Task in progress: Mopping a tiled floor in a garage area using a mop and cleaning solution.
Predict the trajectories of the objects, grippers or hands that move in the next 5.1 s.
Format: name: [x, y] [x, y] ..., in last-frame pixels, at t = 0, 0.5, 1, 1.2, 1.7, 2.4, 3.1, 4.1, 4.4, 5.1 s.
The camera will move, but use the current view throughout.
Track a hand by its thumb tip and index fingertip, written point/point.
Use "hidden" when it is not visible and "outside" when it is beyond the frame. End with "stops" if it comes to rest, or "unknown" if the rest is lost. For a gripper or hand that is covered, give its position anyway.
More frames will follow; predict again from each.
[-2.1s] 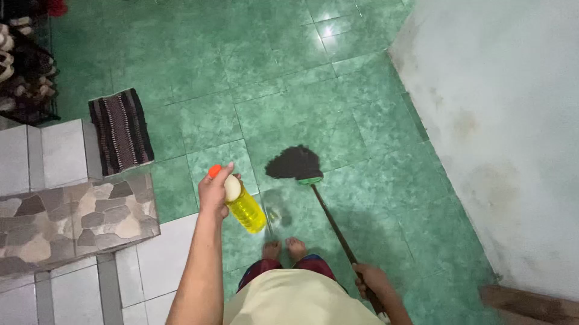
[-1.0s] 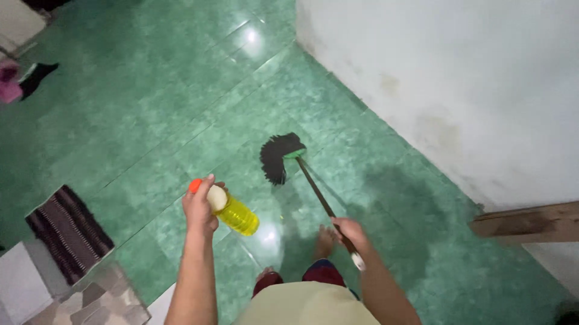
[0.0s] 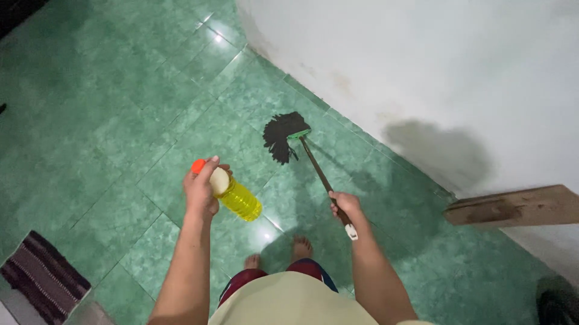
spray bottle of yellow liquid with orange nozzle: [231, 192] [231, 165] [221, 157] [231, 162] [249, 161] [260, 167] [299, 195] [363, 237] [378, 242] [435, 270]
long-handled mop with dark strings and green clamp: [310, 157] [319, 175] [314, 148] [309, 184] [320, 177] [323, 191] [349, 252] [386, 289] [415, 275] outside
left hand: [215, 159]/[216, 160] [230, 134]/[229, 135] [230, 130]/[228, 129] [245, 139]/[242, 139] [269, 139]/[265, 140] [279, 142]/[278, 143] [321, 173]/[319, 173] [393, 219]/[389, 216] [411, 226]/[405, 223] [475, 259]/[469, 256]
right hand: [330, 193]/[334, 202] [330, 228]/[329, 239] [323, 192]/[322, 202] [313, 248]/[308, 258] [320, 225]/[315, 234] [314, 241]/[307, 249] [327, 324]/outside outside [383, 317]/[375, 319] outside

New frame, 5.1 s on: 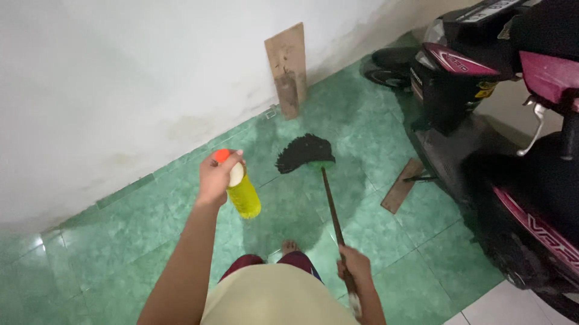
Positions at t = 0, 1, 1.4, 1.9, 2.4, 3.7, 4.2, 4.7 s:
spray bottle of yellow liquid with orange nozzle: [241, 186] [249, 121] [246, 108] [273, 107] [324, 119] [215, 254] [218, 280] [274, 284]
long-handled mop with dark strings and green clamp: [328, 192] [331, 135] [340, 110] [360, 134] [387, 131] [296, 201] [282, 203] [295, 210]
left hand: [239, 153]/[239, 155] [256, 95]/[254, 97] [256, 85]/[254, 87] [281, 82]/[280, 85] [329, 90]/[325, 93] [188, 231]/[190, 232] [185, 263]/[187, 263] [241, 274]/[240, 274]
right hand: [341, 243]/[339, 248] [328, 176]/[324, 186] [342, 146]/[338, 154] [361, 175]/[356, 183] [393, 172]/[391, 182] [354, 218]/[366, 225] [334, 214]/[343, 220] [351, 210]/[360, 212]

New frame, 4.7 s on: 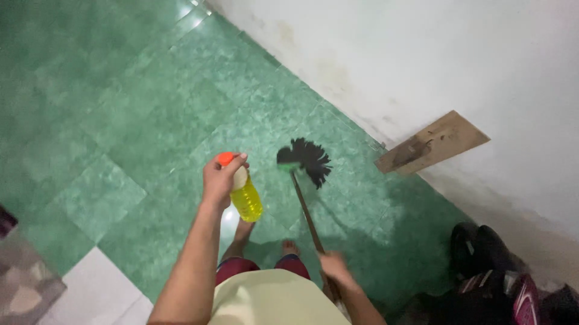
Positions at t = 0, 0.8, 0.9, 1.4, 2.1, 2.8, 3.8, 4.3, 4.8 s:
spray bottle of yellow liquid with orange nozzle: [242, 190] [176, 235] [165, 241] [145, 255] [191, 261] [124, 286] [75, 323] outside outside
long-handled mop with dark strings and green clamp: [300, 196] [278, 209] [270, 201] [247, 164] [271, 202] [235, 224] [204, 247] [156, 237] [173, 256]
left hand: [243, 156]/[242, 156] [164, 202]/[164, 203] [151, 209]/[153, 210] [121, 224]/[124, 223] [187, 219]/[191, 230] [95, 265]/[99, 272] [40, 305]/[46, 308] outside outside
right hand: [319, 251]/[320, 260] [320, 264]/[322, 270] [307, 251]/[308, 254] [262, 194]/[264, 204] [310, 254]/[310, 259] [290, 262]/[295, 266] [268, 276]/[274, 276] [205, 257]/[216, 262] [247, 260]/[247, 256]

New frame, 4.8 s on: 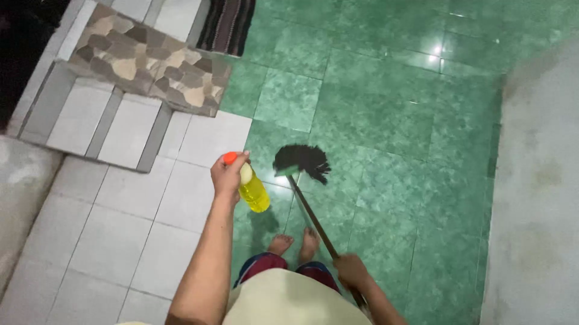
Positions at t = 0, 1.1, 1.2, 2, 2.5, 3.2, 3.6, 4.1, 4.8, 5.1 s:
spray bottle of yellow liquid with orange nozzle: [250, 184] [207, 197] [191, 196] [88, 210] [61, 192] [50, 146] [17, 142] [34, 168] [117, 199] [161, 218]
long-handled mop with dark strings and green clamp: [303, 201] [266, 167] [256, 156] [205, 171] [188, 165] [148, 149] [121, 162] [144, 186] [237, 215] [255, 241]
left hand: [246, 154]/[243, 156] [193, 165]/[192, 170] [176, 165]/[176, 171] [75, 183]/[74, 179] [48, 165]/[49, 161] [39, 117]/[41, 114] [10, 114]/[15, 110] [38, 138]/[45, 136] [135, 176]/[141, 170] [184, 199]/[191, 192]
right hand: [338, 272]/[340, 269] [290, 191]/[295, 202] [279, 183]/[280, 191] [234, 199]/[236, 204] [223, 203]/[225, 202] [183, 182]/[187, 184] [147, 205]/[155, 196] [149, 249]/[162, 240] [219, 260]/[218, 262] [231, 299]/[225, 305]

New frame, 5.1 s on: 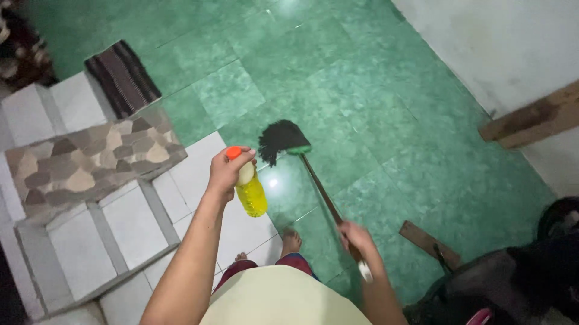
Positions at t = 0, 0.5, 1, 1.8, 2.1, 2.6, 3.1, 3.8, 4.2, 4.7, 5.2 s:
spray bottle of yellow liquid with orange nozzle: [249, 184] [287, 168] [319, 131] [340, 88] [362, 105] [432, 127] [469, 149] [477, 156] [467, 153] [421, 146] [360, 146]
long-handled mop with dark strings and green clamp: [314, 177] [353, 183] [369, 168] [409, 137] [398, 174] [462, 159] [475, 226] [500, 241] [526, 244] [456, 229] [426, 189]
left hand: [252, 152]/[250, 150] [299, 138]/[295, 135] [337, 104]/[332, 103] [362, 68]/[359, 66] [386, 86]/[382, 86] [454, 110]/[448, 108] [496, 133]/[487, 130] [505, 140]/[494, 138] [493, 135]/[482, 132] [444, 125]/[435, 124] [381, 122]/[377, 121]
right hand: [339, 226]/[339, 234] [359, 233]/[357, 241] [371, 215]/[370, 220] [395, 176]/[392, 181] [376, 212]/[372, 217] [447, 194]/[446, 199] [441, 271]/[439, 279] [463, 261]/[454, 267] [492, 252]/[485, 253] [428, 271]/[423, 274] [409, 211]/[403, 221]

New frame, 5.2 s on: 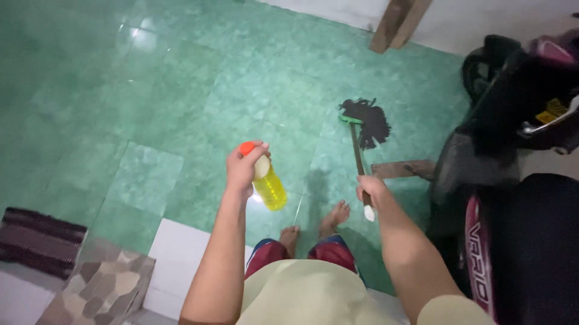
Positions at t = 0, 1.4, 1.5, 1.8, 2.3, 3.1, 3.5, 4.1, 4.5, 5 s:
spray bottle of yellow liquid with orange nozzle: [265, 177] [285, 212] [295, 210] [316, 213] [318, 215] [317, 237] [364, 280] outside outside outside
long-handled mop with dark strings and green clamp: [356, 147] [298, 201] [299, 196] [339, 204] [365, 195] [359, 270] [379, 300] [418, 288] [406, 305] [405, 309]
left hand: [265, 146]/[263, 144] [282, 179]/[279, 179] [293, 178]/[291, 180] [315, 180]/[312, 181] [326, 185]/[320, 184] [333, 209]/[330, 206] [386, 252]/[381, 251] [396, 312]/[387, 305] [360, 309]/[354, 304] [314, 313]/[309, 306]
right hand: [358, 174]/[358, 187] [332, 248]/[333, 250] [334, 242]/[332, 242] [380, 271]/[381, 273] [376, 249]/[376, 256] outside outside outside outside outside

